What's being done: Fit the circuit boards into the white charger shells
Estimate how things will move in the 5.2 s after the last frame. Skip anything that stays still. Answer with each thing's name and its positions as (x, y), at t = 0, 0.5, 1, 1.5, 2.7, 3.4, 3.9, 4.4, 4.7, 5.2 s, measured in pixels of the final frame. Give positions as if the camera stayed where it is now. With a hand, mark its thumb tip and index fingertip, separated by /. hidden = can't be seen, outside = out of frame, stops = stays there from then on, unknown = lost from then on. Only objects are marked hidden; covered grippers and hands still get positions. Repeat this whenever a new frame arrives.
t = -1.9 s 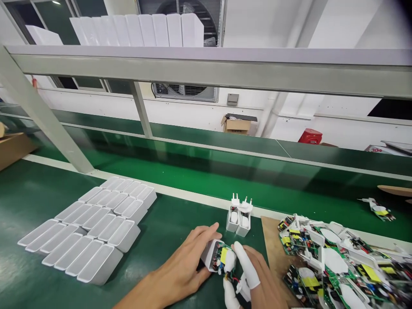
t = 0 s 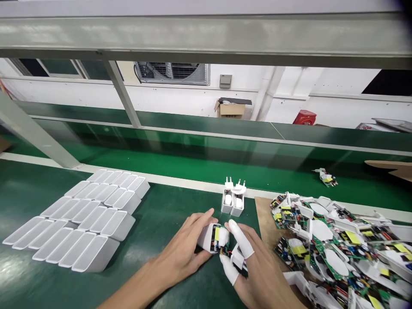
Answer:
circuit board with plug cap: (220, 239) (221, 238) (223, 239) (222, 238) (221, 238) (222, 238) (220, 238) (207, 233) (203, 238) (209, 238)
left hand: (208, 245)/(213, 210) (210, 245)/(214, 210) (212, 247)/(214, 210) (207, 244)/(213, 209) (208, 246)/(213, 210) (210, 247)/(214, 210) (212, 248)/(215, 210) (211, 239)/(212, 210) (210, 241)/(202, 201) (210, 245)/(209, 214)
right hand: (236, 252)/(229, 223) (239, 256)/(230, 223) (242, 257)/(229, 224) (241, 255)/(229, 225) (240, 253)/(228, 225) (239, 256)/(230, 223) (235, 255)/(227, 225) (225, 251)/(216, 232) (218, 251)/(203, 239) (222, 250)/(207, 245)

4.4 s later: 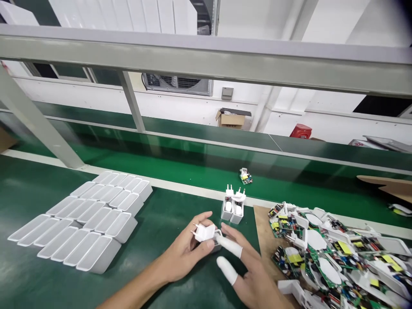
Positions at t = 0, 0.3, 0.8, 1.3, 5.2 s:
white charger shell: (209, 242) (207, 245) (214, 244) (214, 245) (218, 207)
circuit board with plug cap: (209, 237) (205, 241) (212, 242) (213, 242) (219, 203)
left hand: (213, 242)/(214, 215) (212, 245)/(205, 206) (212, 249)/(213, 218) (200, 233)/(212, 222) (196, 268)/(203, 219)
right hand: (226, 256)/(218, 236) (219, 255)/(206, 242) (223, 255)/(209, 248) (223, 253)/(216, 242) (236, 252)/(230, 232)

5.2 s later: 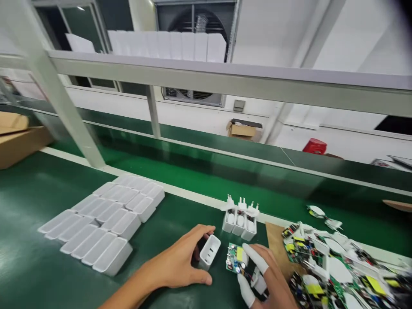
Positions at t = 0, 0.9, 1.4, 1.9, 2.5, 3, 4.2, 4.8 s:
white charger shell: (209, 250) (213, 251) (216, 251) (217, 255) (218, 258) (218, 258) (230, 269) (222, 268)
circuit board with plug cap: (237, 258) (248, 242) (232, 260) (230, 259) (232, 259) (230, 259) (227, 262) (220, 264)
right hand: (249, 271)/(244, 248) (265, 265)/(276, 239) (251, 281)/(249, 252) (252, 285)/(243, 255) (255, 287)/(247, 253) (255, 288)/(245, 250) (241, 278)/(228, 264) (238, 280)/(224, 269)

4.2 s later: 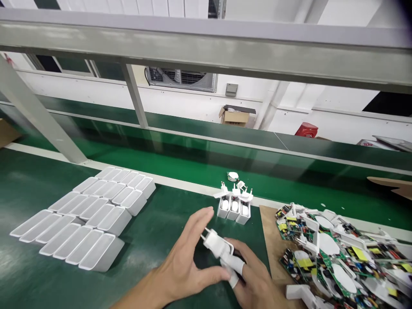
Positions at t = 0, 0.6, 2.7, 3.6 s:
white charger shell: (223, 209) (223, 209) (223, 209) (207, 199)
white charger shell: (224, 254) (216, 255) (237, 211) (227, 209)
circuit board with plug cap: (225, 204) (225, 204) (225, 204) (208, 194)
circuit board with plug cap: (221, 248) (214, 251) (237, 205) (228, 204)
circuit board with plug cap: (233, 177) (233, 177) (190, 163) (214, 255)
row of assembled white chargers: (239, 209) (239, 209) (239, 209) (218, 201)
left hand: (221, 263)/(211, 214) (209, 241)/(216, 227) (196, 161)/(191, 162) (229, 217)/(201, 176)

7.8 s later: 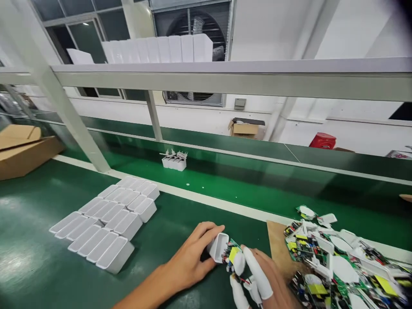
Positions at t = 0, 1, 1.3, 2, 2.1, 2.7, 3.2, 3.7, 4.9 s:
white charger shell: (218, 247) (224, 257) (225, 257) (224, 255) (224, 256) (226, 257) (225, 258) (226, 258) (232, 263)
left hand: (215, 257)/(227, 228) (218, 259)/(235, 236) (219, 261)/(236, 237) (220, 262)/(235, 237) (220, 263)/(235, 238) (220, 261)/(235, 238) (221, 262)/(236, 239) (221, 263)/(236, 238) (221, 257)/(220, 222)
right hand: (249, 276)/(247, 250) (246, 277)/(245, 246) (248, 275)/(246, 245) (248, 275)/(248, 244) (248, 274)/(248, 243) (247, 276)/(246, 247) (248, 275)/(246, 246) (249, 275)/(248, 243) (243, 276)/(226, 259)

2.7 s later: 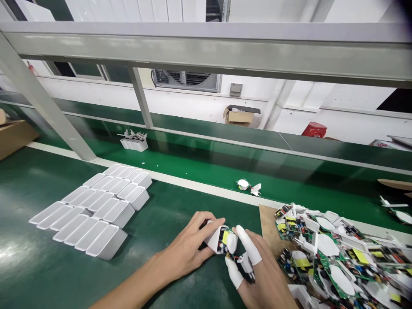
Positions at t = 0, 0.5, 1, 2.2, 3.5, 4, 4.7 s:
white charger shell: (217, 239) (216, 240) (218, 241) (223, 245) (223, 243) (222, 252) (213, 240)
circuit board with plug cap: (228, 240) (228, 242) (229, 242) (223, 243) (224, 242) (222, 240) (220, 237)
left hand: (212, 244)/(227, 221) (213, 244)/(227, 222) (213, 245)/(227, 222) (213, 240)/(212, 208) (229, 252)/(233, 233) (225, 265)/(223, 225) (212, 243)/(216, 214)
right hand: (237, 255)/(237, 229) (238, 254)/(237, 228) (239, 254)/(239, 226) (233, 255)/(217, 241) (236, 260)/(223, 249) (229, 244)/(220, 243) (223, 251)/(218, 232)

